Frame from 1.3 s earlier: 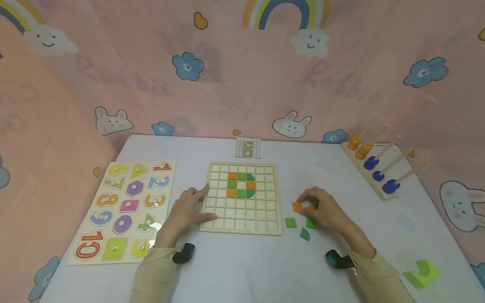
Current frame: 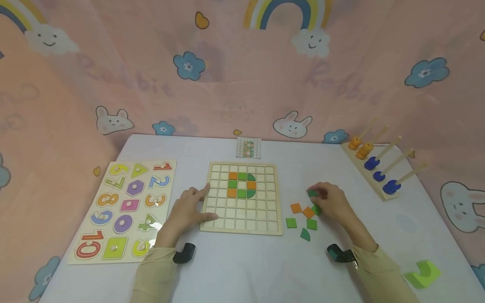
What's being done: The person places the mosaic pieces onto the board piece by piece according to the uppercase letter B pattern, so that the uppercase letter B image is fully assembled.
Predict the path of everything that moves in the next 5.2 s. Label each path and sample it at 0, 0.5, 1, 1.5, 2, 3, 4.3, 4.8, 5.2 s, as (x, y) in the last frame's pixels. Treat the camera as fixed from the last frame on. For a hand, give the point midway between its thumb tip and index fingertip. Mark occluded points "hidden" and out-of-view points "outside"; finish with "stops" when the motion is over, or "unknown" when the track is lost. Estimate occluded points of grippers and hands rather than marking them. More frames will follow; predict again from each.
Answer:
dark green quarter-circle tile: (312, 194) (280, 193) (257, 201) (250, 204) stops
orange square tile: (308, 212) (308, 212) (308, 212) (308, 212) (308, 212) (309, 212) (255, 201) (243, 203) (242, 204)
right hand: (316, 194) (284, 195) (265, 199) (259, 203) (267, 203) (308, 210) (262, 201) (248, 204) (247, 204)

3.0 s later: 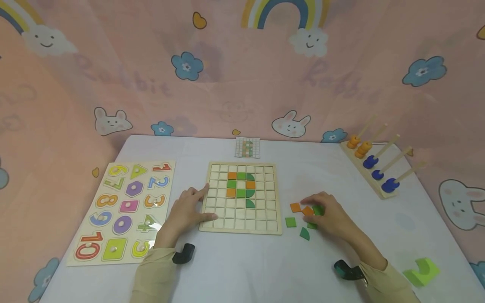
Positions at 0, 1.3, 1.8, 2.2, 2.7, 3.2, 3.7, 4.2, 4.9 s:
orange square tile: (308, 211) (254, 200) (242, 203) stops
green square tile: (290, 222) (290, 222) (290, 222) (290, 222) (290, 222) (290, 222) (290, 222) (288, 218) (247, 204)
right hand: (307, 209) (261, 201) (248, 204) (246, 204) (249, 205) (279, 207) (297, 218) (295, 218) (255, 206)

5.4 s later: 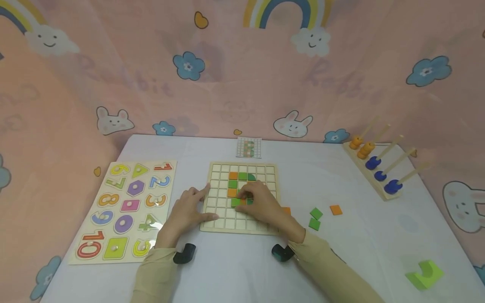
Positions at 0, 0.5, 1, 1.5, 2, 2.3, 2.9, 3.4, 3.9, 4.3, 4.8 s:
orange square tile: (335, 210) (335, 210) (335, 210) (335, 210) (334, 212) (333, 213) (320, 204) (264, 207) (237, 210) (231, 211) (231, 213)
right hand: (243, 205) (239, 204) (245, 202) (281, 206) (319, 213) (332, 212) (320, 205) (270, 206) (244, 210) (239, 210) (243, 211)

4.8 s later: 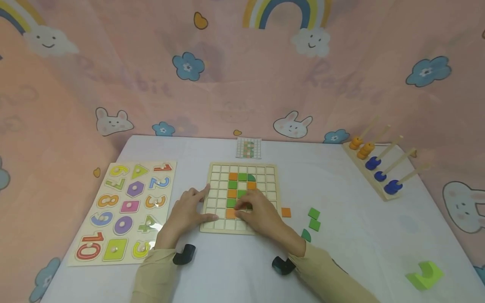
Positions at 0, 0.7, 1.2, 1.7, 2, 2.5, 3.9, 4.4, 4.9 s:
green square tile: (314, 214) (314, 214) (314, 214) (312, 211) (304, 206) (267, 212) (252, 215) stops
right hand: (242, 212) (281, 210) (307, 213) (313, 209) (308, 203) (272, 209) (276, 216) (296, 221) (306, 223)

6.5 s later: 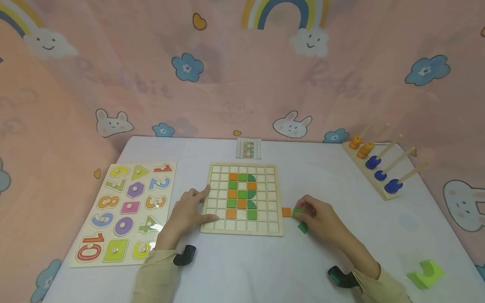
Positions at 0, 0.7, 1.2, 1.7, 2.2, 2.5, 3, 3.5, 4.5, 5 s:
green square tile: (298, 212) (239, 221) (230, 224) stops
orange square tile: (286, 212) (286, 212) (286, 212) (286, 212) (286, 212) (286, 212) (281, 208) (249, 220) (241, 225) (241, 225)
right hand: (301, 213) (247, 220) (238, 223) (252, 220) (288, 210) (293, 212) (289, 210) (258, 221) (262, 221) (294, 224)

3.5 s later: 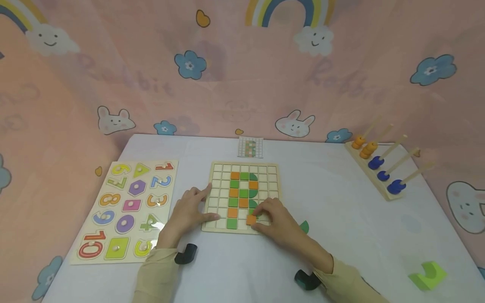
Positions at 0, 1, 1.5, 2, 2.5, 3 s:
dark green quarter-circle tile: (305, 226) (305, 226) (305, 226) (306, 226) (269, 223) (253, 225)
right hand: (259, 220) (264, 220) (296, 223) (305, 226) (275, 220) (260, 222)

